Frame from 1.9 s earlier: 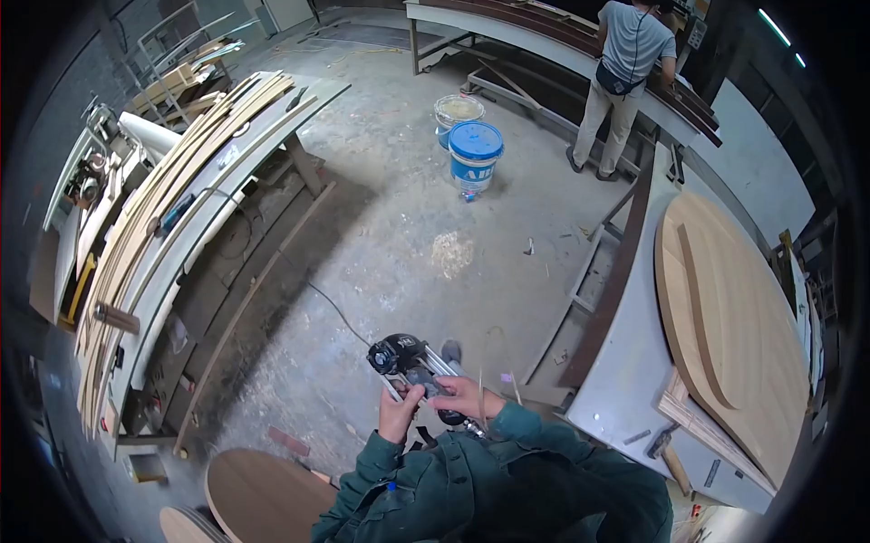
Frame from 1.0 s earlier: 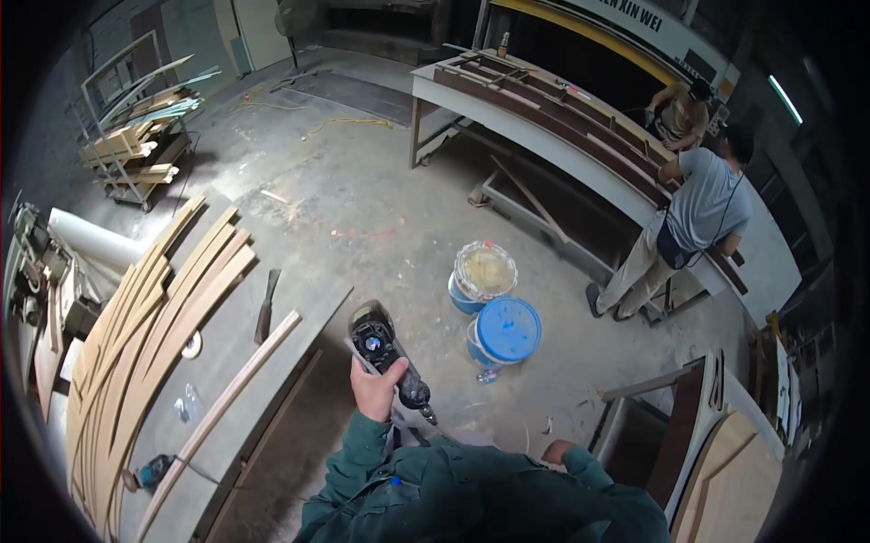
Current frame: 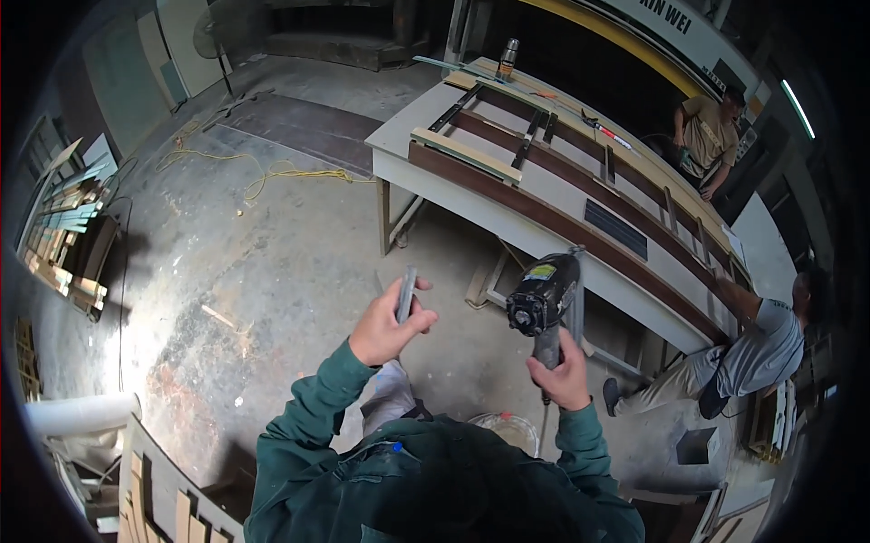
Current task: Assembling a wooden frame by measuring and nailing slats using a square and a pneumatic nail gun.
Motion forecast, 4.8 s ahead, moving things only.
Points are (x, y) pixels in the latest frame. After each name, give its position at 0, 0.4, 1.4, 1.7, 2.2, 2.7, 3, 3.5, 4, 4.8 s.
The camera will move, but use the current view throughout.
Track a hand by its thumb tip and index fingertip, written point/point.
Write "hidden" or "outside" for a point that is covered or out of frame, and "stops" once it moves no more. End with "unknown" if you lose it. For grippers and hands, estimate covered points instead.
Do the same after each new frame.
pneumatic nail gun: (551, 305) (595, 186) (498, 163) (497, 166) (489, 172) (483, 175) (483, 158) stops
metal try square: (405, 295) (366, 142) (393, 119) stops
left hand: (434, 315)/(424, 288) (398, 139)/(386, 124) (458, 143)/(459, 130) (457, 140)/(459, 131) stops
right hand: (531, 363)/(544, 329) (597, 232)/(594, 196) (507, 177)/(499, 168) (499, 181)/(493, 172) (492, 187)/(486, 175) (482, 192)/(481, 178) (547, 154)/(553, 158) (556, 184)/(549, 199) (552, 175)/(541, 192) (481, 173)/(486, 161)

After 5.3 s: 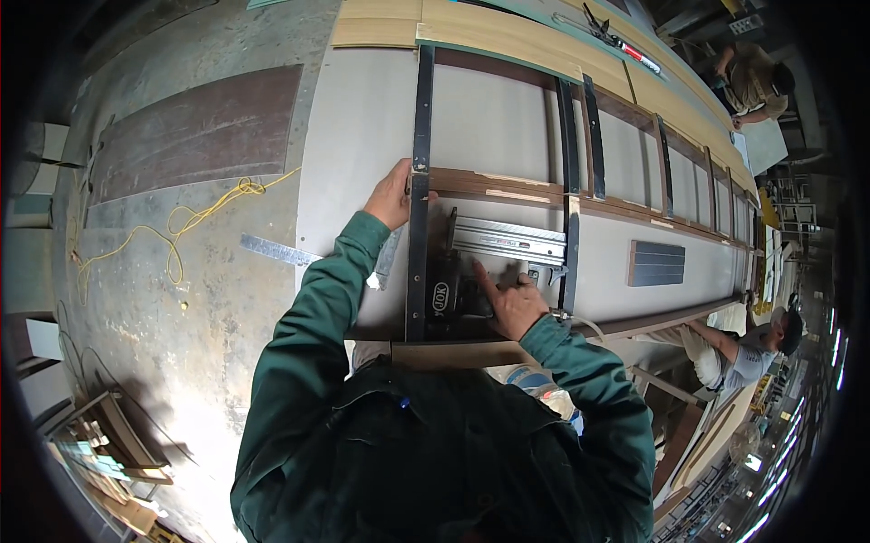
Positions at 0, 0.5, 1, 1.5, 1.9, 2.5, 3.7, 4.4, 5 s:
pneumatic nail gun: (487, 269) (489, 259) (489, 260) (563, 288) (624, 371) (649, 381) (693, 274) (701, 276) (701, 276)
metal try square: (296, 257) (296, 257) (296, 257) (296, 257) (327, 281) (410, 198) (598, 278) (687, 278) (693, 250)
black-faced wooden slat: (661, 248) (661, 248) (661, 248) (661, 248) (661, 248) (661, 248) (661, 248) (643, 245) (735, 247)
left hand: (435, 196)/(420, 165) (426, 191)/(419, 166) (428, 192)/(419, 166) (403, 194)/(395, 156) (332, 292)/(325, 271) (413, 247)/(390, 209) (602, 263)/(579, 238) (682, 285)/(686, 257) (686, 266)/(693, 239)
right hand: (496, 323)/(483, 262) (497, 311)/(481, 253) (498, 308)/(484, 255) (563, 327)/(564, 275) (591, 394)/(637, 370) (625, 403)/(655, 381) (683, 290)/(696, 264) (655, 266)/(660, 251) (719, 275)/(723, 259)

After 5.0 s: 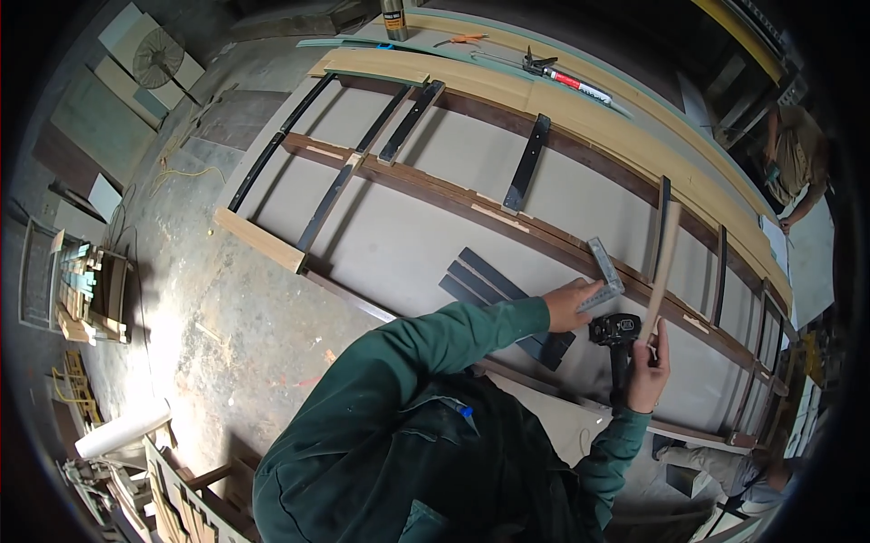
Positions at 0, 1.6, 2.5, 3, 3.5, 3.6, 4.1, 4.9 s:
metal try square: (598, 293) (544, 286) (537, 310) (408, 164) stops
black-faced wooden slat: (661, 278) (360, 235) (353, 233) (358, 237) (358, 231) stops
left hand: (583, 315)/(602, 277) (386, 196)/(387, 186) (375, 187)/(378, 181) (384, 193)/(381, 182) stops
right hand: (642, 341)/(659, 321) (383, 235)/(394, 224) (542, 319)/(546, 327) (408, 192)/(416, 185) (401, 195)/(419, 178) stops

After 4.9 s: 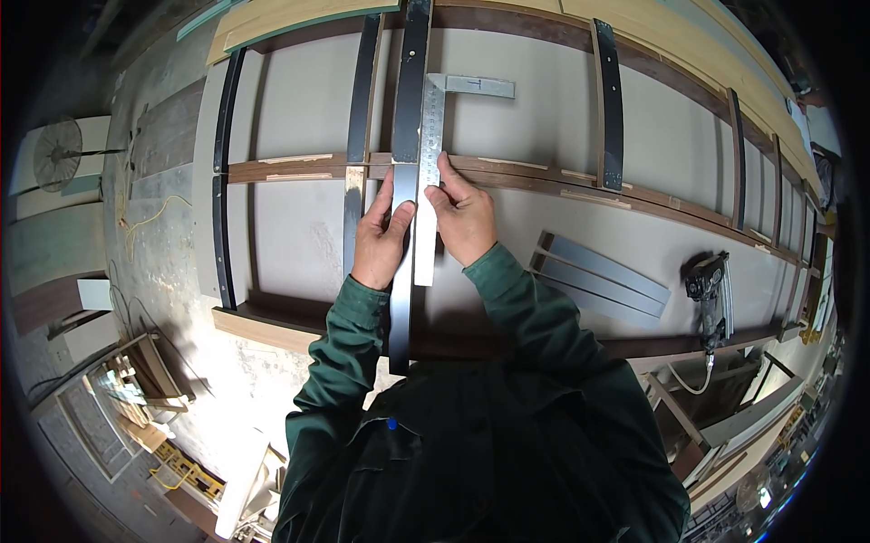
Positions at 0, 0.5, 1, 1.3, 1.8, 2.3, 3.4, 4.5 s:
metal try square: (430, 160) (431, 158) (430, 159) (430, 160) (429, 159) (429, 160) (429, 160) (481, 180)
right hand: (431, 190)/(441, 155) (430, 190)/(441, 158) (432, 190)/(442, 155) (433, 188)/(440, 156) (439, 186)/(441, 156) (438, 185)/(440, 156) (438, 185)/(440, 156) (654, 246)/(666, 218)

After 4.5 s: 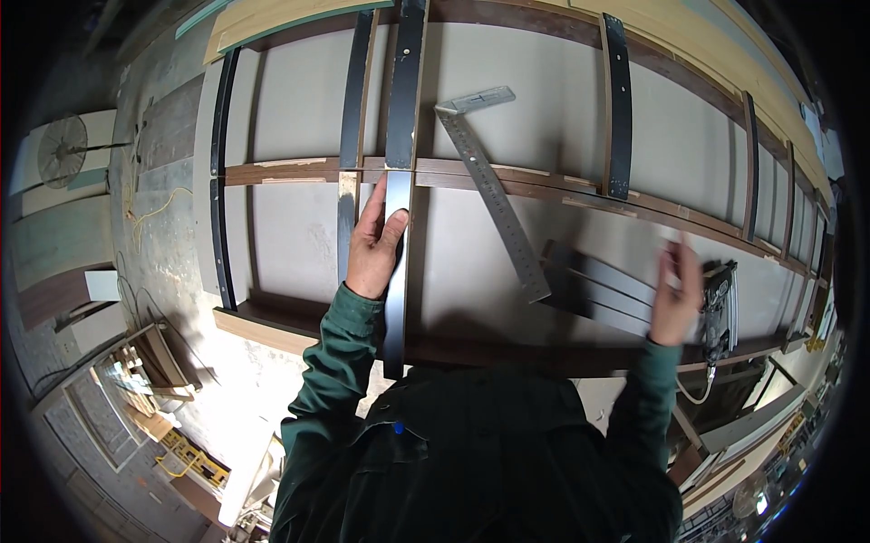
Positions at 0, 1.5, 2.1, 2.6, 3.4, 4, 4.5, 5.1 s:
pneumatic nail gun: (718, 310) (480, 184) (480, 183) (588, 211) (711, 290) (716, 311) stops
metal try square: (485, 183) (485, 183) (485, 183) (485, 183) (480, 139) (729, 301) (726, 310) (658, 302)
black-faced wooden slat: (396, 274) (415, 277) (413, 278) (412, 277) (396, 273) stops
black-faced wooden slat: (609, 274) (609, 274) (609, 274) (609, 274) (609, 274) (609, 274) (622, 299) (615, 318)
left hand: (405, 211)/(389, 177) (435, 196)/(415, 165) (437, 196)/(411, 165) (434, 196)/(411, 166) (503, 193)/(469, 170) (615, 323)/(621, 303) (597, 293)/(600, 274) (594, 275)/(590, 240)
right hand: (663, 262)/(677, 233) (472, 252)/(501, 251) (466, 248)/(495, 247) (579, 289)/(602, 288) (703, 321)/(723, 291) (696, 307)/(693, 274) (699, 331)/(700, 313) (623, 341)/(615, 318)

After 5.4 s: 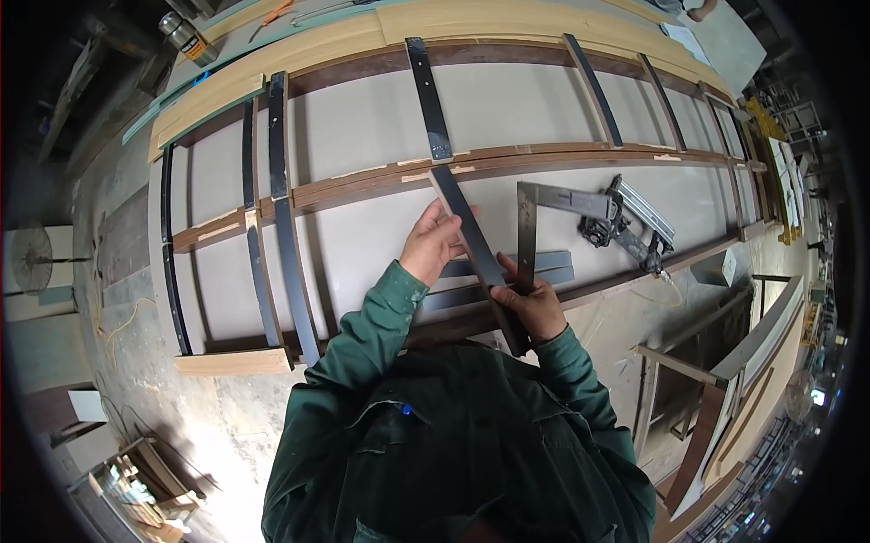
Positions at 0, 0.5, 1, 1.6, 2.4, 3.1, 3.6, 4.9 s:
metal try square: (526, 233) (484, 253) (484, 247) (521, 236) (405, 169) (431, 192) (433, 196) (438, 191)
black-faced wooden slat: (478, 255) (466, 257) (458, 252) (448, 262) (448, 262) (460, 246) stops
left hand: (453, 218)/(457, 199) (453, 211)/(452, 191) (458, 204)/(453, 184) (438, 213)/(415, 185) (416, 209)/(399, 179) (425, 183)/(413, 162) (428, 187)/(417, 165) (424, 182)/(416, 157)
right hand: (495, 288)/(499, 258) (480, 287)/(478, 282) (479, 281)/(475, 278) (520, 274)/(517, 259) (427, 226)/(446, 175) (455, 232)/(465, 205) (466, 224)/(472, 199) (461, 213)/(465, 192)

